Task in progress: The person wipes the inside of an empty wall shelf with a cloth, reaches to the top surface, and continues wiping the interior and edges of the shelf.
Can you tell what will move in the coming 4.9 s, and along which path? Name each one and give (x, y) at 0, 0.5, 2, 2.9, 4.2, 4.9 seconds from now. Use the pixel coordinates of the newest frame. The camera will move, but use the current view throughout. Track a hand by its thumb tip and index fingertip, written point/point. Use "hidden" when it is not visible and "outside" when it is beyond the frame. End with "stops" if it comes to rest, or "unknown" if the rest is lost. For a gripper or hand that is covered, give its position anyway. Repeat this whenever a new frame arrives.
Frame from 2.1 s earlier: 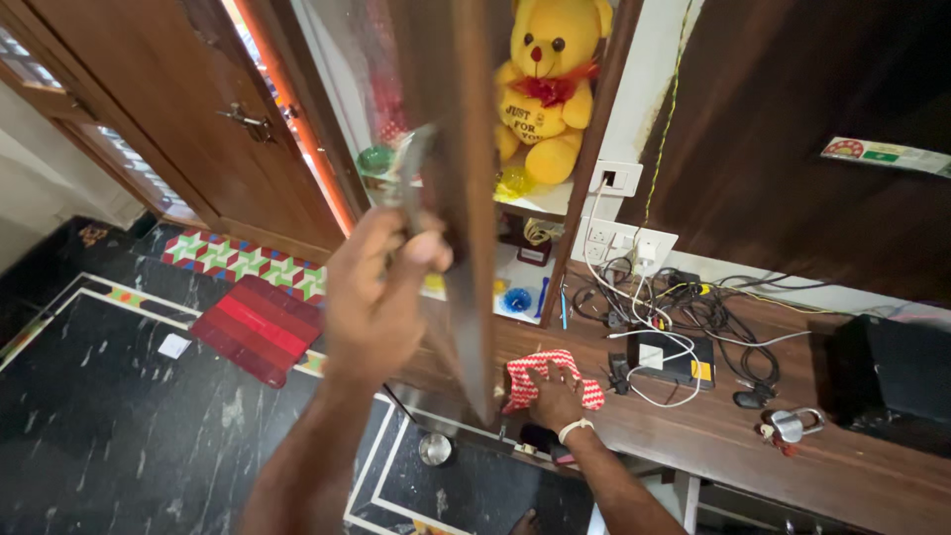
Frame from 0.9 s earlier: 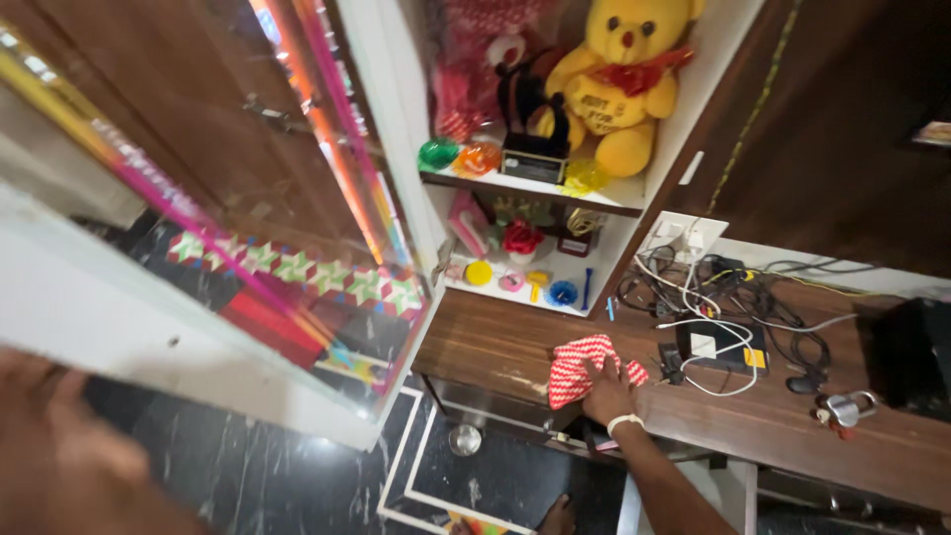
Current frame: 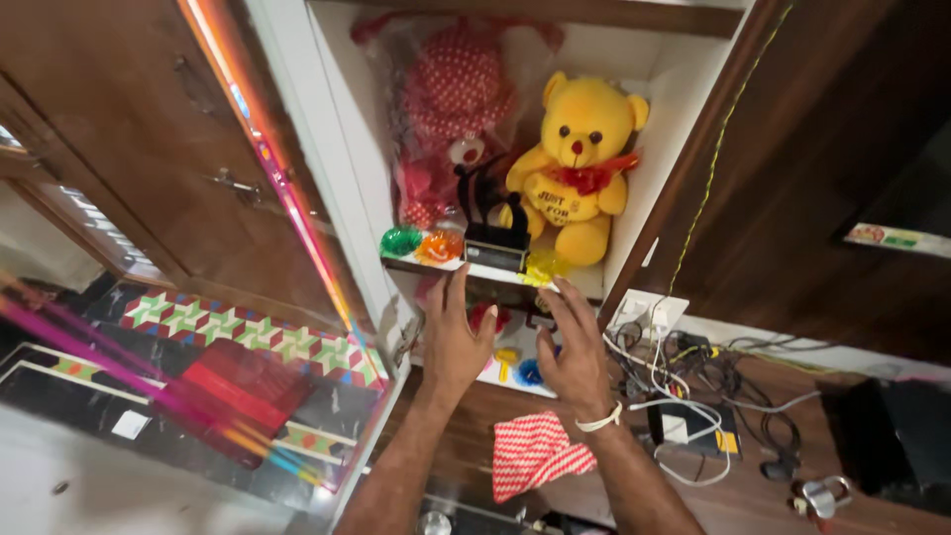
black figurine desk stand: (495, 235) (495, 235) (499, 239) (579, 343) outside outside
silver padlock with keys: (820, 496) (820, 496) (820, 496) (820, 496) (820, 496) outside
left hand: (493, 310)/(460, 263) (498, 287)/(460, 239) (491, 289)/(461, 233) (549, 380)/(528, 317) outside outside
right hand: (541, 330)/(545, 286) (534, 283)/(547, 236) (518, 265)/(534, 233) (590, 380)/(622, 346) outside outside

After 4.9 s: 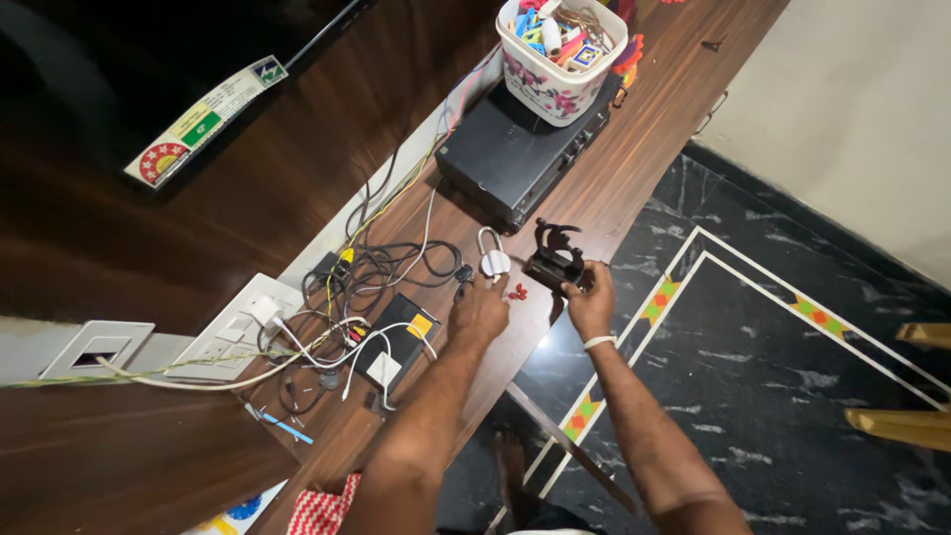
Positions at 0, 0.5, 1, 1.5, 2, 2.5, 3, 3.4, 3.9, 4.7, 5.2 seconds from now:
black figurine desk stand: (554, 262) (542, 250) (516, 246) stops
silver padlock with keys: (495, 262) (473, 243) (451, 234) stops
yellow flower-shaped lamp: outside outside outside outside outside outside outside outside outside outside (389, 419)
left hand: (506, 304)/(504, 276) (473, 293)/(469, 260) (497, 360)/(490, 315) (312, 524)/(271, 477) outside outside outside outside outside outside (383, 438)/(387, 428)
right hand: (564, 286)/(580, 269) (550, 272)/(566, 255) (565, 295)/(587, 266) (323, 500)/(293, 486) outside outside outside outside outside outside (414, 426)/(410, 415)

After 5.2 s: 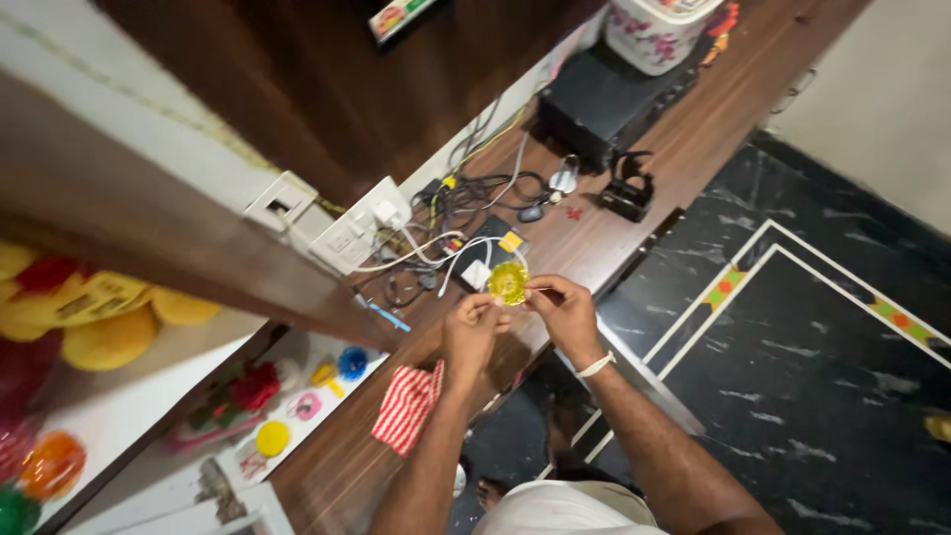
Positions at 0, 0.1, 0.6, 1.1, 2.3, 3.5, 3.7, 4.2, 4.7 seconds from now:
yellow flower-shaped lamp: (508, 282) (540, 272) (596, 250) (608, 241) (577, 235) stops
orange flower-shaped lamp: (52, 464) (52, 464) (52, 464) (52, 464) (52, 464) (6, 461) (143, 438) (462, 326) (562, 266)
left hand: (497, 303)/(499, 299) (528, 289)/(528, 287) (594, 275)/(582, 254) (585, 287)/(572, 276) (243, 418)/(224, 392) (15, 534)/(7, 509) (89, 512)/(100, 473) (442, 339)/(448, 331) (550, 316)/(544, 302)
right hand: (529, 291)/(526, 283) (561, 282)/(559, 268) (614, 256)/(617, 244) (624, 243)/(628, 233) (252, 403)/(232, 393) (22, 467)/outside (162, 434)/(134, 425) (483, 324)/(472, 310) (575, 270)/(574, 254)

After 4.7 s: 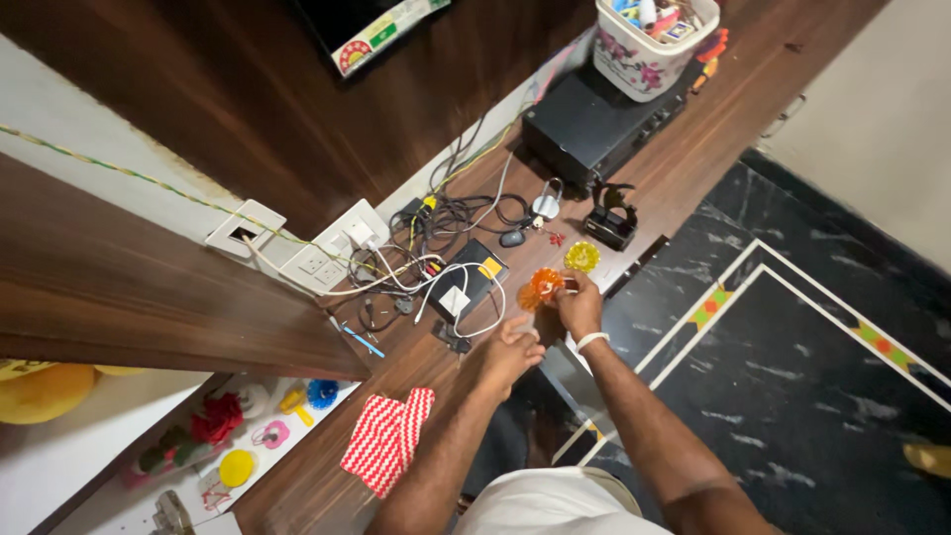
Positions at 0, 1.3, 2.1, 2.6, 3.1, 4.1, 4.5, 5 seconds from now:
orange flower-shaped lamp: (545, 285) (508, 250) stops
green flower-shaped lamp: outside outside outside outside outside (521, 329) (545, 286) (543, 275)
left hand: (532, 337)/(527, 321) (422, 348)/(408, 328) outside outside outside (513, 363)/(489, 338) (493, 360)/(477, 340) (472, 364)/(460, 347)
right hand: (557, 289)/(557, 273) (457, 334)/(450, 302) outside outside outside (536, 331)/(532, 329) (555, 290)/(556, 283) (547, 282)/(555, 271)

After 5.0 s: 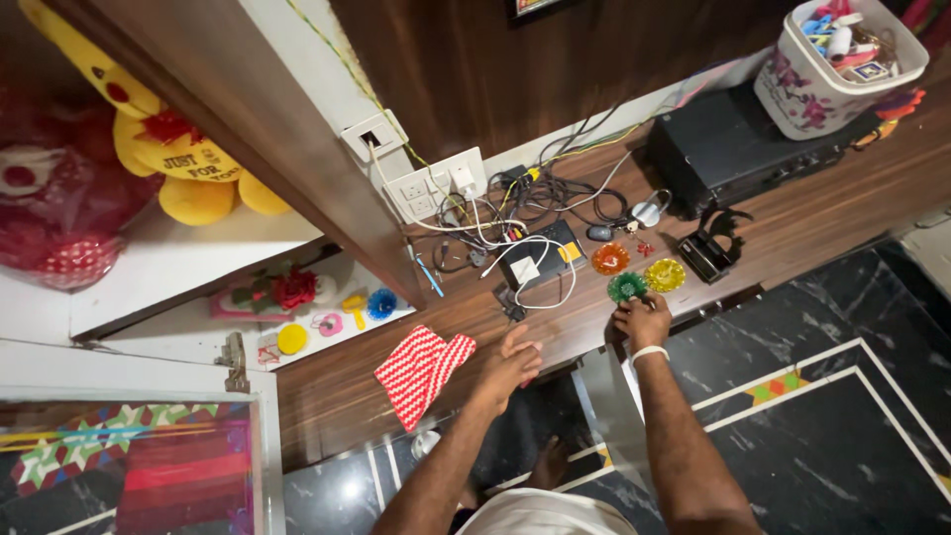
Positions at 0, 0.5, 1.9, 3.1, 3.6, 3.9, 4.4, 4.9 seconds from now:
yellow teddy bear: (171, 141) (171, 141) (142, 102) (231, 365) (403, 347) (513, 337) (665, 325) (846, 296)
left hand: (536, 347)/(526, 328) (481, 333)/(492, 339) (169, 202)/(101, 176) (220, 461)/(151, 454) (358, 432)/(315, 404) (446, 404)/(421, 372) (590, 380)/(574, 329) (718, 380)/(732, 308)
right hand: (631, 295)/(642, 287) (503, 339)/(494, 342) (356, 399)/(349, 389) (272, 442)/(271, 372) (435, 414)/(438, 357) (513, 404)/(527, 358) (642, 388)/(653, 362) (820, 357)/(832, 325)

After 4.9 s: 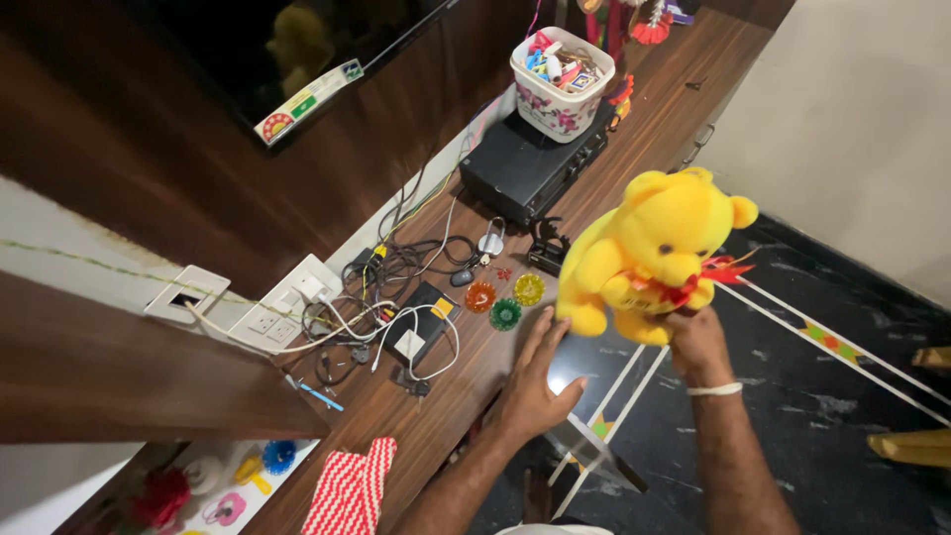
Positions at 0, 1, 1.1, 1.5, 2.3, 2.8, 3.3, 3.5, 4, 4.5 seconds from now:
yellow teddy bear: (651, 259) (596, 200) (597, 204) (598, 203) (579, 205) (579, 205) (579, 205) (579, 205) hidden hidden
left hand: (582, 382)/(564, 317) (592, 327)/(567, 286) (592, 334)/(568, 294) (581, 339)/(555, 299) (541, 331)/(512, 300) (405, 424)/(375, 397) (230, 533)/(189, 509) outside outside outside
right hand: (655, 316)/(652, 286) (602, 244)/(627, 219) (598, 245)/(623, 221) (600, 239)/(619, 225) (544, 318)/(545, 293) (380, 444)/(367, 405) outside/(210, 508) outside outside outside

